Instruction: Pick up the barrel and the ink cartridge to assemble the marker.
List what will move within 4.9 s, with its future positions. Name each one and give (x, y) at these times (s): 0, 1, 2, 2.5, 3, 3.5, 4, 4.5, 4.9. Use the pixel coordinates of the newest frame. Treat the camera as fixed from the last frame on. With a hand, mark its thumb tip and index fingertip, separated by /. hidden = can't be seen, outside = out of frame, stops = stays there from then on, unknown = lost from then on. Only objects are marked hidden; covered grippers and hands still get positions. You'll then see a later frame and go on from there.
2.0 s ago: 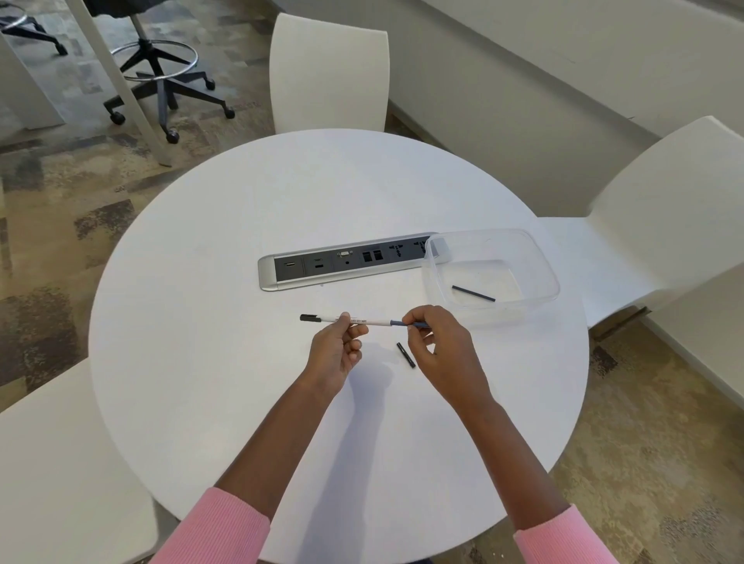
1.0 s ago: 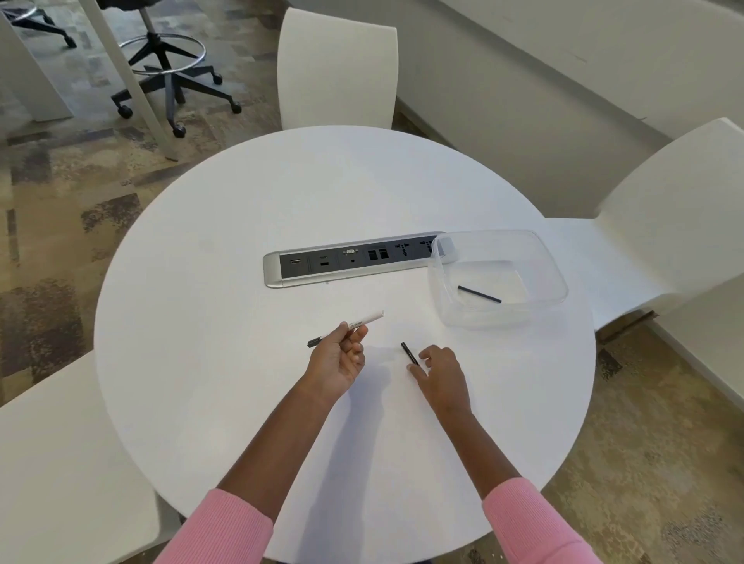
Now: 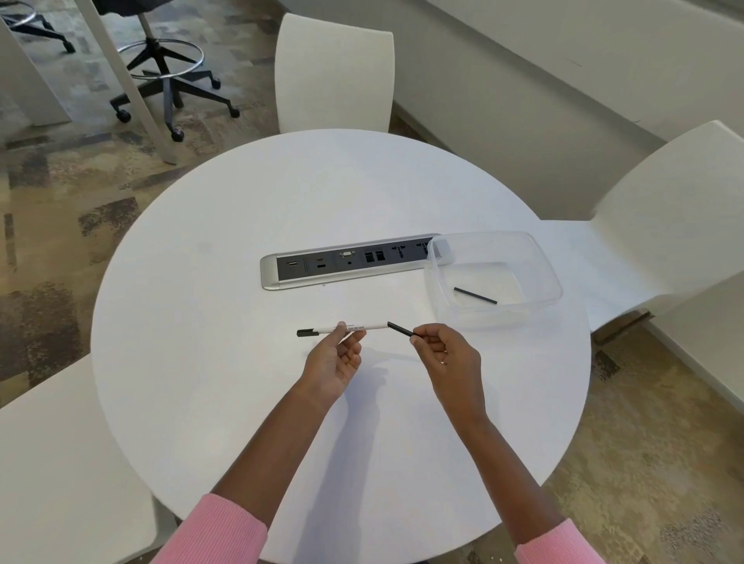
white marker barrel with black cap: (343, 329) (350, 322) (349, 320) (351, 323) (344, 319) (347, 311) (353, 308) (346, 311) (342, 304)
left hand: (348, 324)/(352, 329) (356, 316)/(362, 319) (365, 319)/(371, 320) (370, 323)/(376, 324) (383, 327)/(390, 329) (390, 323)/(396, 324) (394, 324)/(401, 324) (390, 326)/(397, 325) (385, 319)/(392, 318)
right hand: (416, 337)/(414, 332) (407, 335)/(403, 324) (406, 327)/(400, 358) (411, 331)/(406, 362) (399, 339)/(402, 347) (413, 327)/(402, 357) (414, 324)/(416, 358) (415, 331)/(408, 356) (405, 335)/(404, 340)

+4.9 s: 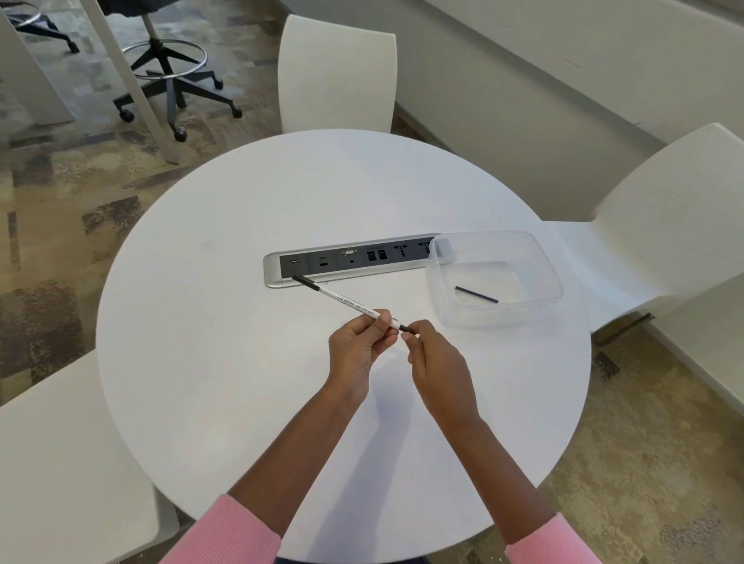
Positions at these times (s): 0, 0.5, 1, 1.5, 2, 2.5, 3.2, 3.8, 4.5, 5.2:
white marker barrel with black cap: (345, 301) (344, 305) (348, 307) (353, 299) (343, 295) (345, 291) (350, 288) (356, 291) (358, 296) (366, 311)
left hand: (388, 316)/(394, 315) (389, 317)/(394, 316) (391, 323)/(398, 322) (395, 321)/(402, 323) (386, 311)/(392, 308) (388, 312)/(395, 309) (393, 307)/(399, 304) (399, 312)/(405, 313) (399, 321)/(407, 321) (388, 352)/(384, 356)
right hand: (408, 331)/(406, 337) (408, 328)/(402, 338) (417, 332)/(409, 344) (412, 323)/(409, 344) (405, 322)/(405, 329) (407, 315)/(407, 338) (412, 317)/(410, 328) (413, 324)/(410, 340) (411, 333)/(409, 357) (386, 360)/(385, 363)

